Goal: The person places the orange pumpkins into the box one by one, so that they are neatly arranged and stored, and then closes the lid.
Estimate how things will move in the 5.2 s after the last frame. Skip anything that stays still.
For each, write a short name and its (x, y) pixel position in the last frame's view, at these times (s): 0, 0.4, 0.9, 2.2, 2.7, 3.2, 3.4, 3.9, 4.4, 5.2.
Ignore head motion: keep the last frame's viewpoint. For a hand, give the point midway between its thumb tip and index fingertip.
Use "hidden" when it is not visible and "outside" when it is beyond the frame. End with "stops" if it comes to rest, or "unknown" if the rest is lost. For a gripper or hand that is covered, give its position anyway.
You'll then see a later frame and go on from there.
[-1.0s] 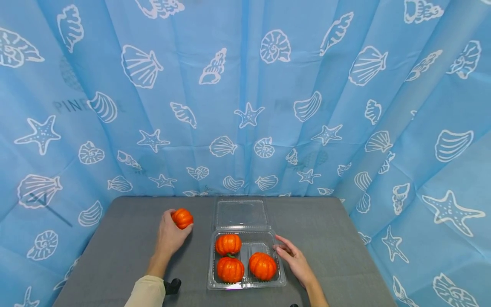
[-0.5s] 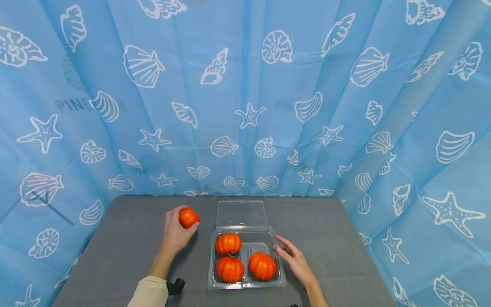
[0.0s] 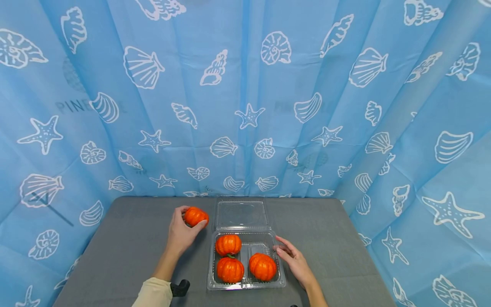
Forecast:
small orange pumpkin: (195, 217) (201, 218) (209, 219) (235, 223) (244, 227) (254, 233) (256, 236) (258, 238) (258, 243) (260, 243)
left hand: (201, 214) (208, 214) (217, 215) (241, 218) (250, 224) (259, 229) (262, 232) (264, 234) (265, 236) (264, 243)

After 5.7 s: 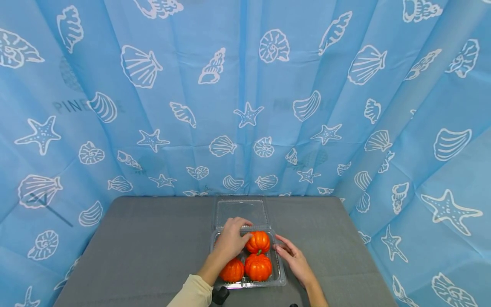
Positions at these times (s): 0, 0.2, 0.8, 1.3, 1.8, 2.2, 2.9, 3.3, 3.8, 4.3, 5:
left hand: (257, 231) (248, 226) (226, 217) (220, 219) stops

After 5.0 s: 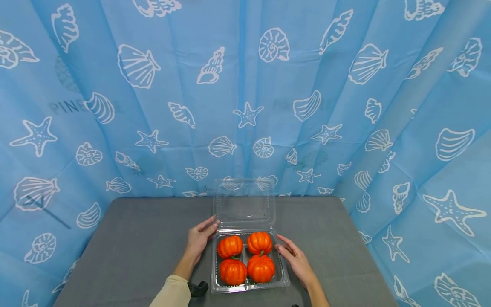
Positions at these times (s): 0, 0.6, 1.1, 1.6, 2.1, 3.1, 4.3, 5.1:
small orange pumpkin: (260, 243) (260, 243) (260, 243) (260, 243) (260, 243) (260, 243) (258, 233) (257, 222)
clear plastic box with hinged lid: (248, 252) (248, 251) (247, 251) (248, 252) (248, 253) (247, 255) (244, 242) (244, 232)
left hand: (221, 221) (221, 222) (220, 223) (220, 228) (219, 231) (218, 235) (214, 228) (217, 246)

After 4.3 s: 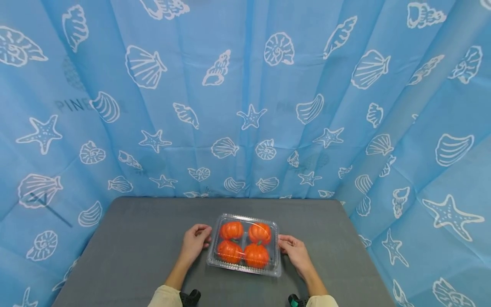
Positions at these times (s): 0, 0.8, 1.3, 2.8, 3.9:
small orange pumpkin: (259, 234) (258, 223) (258, 223) (256, 218) (256, 217)
clear plastic box with hinged lid: (245, 243) (245, 232) (245, 233) (245, 228) (244, 227)
left hand: (215, 228) (218, 246) (218, 247) (222, 251) (222, 252)
right hand: (282, 239) (283, 235) (281, 255) stops

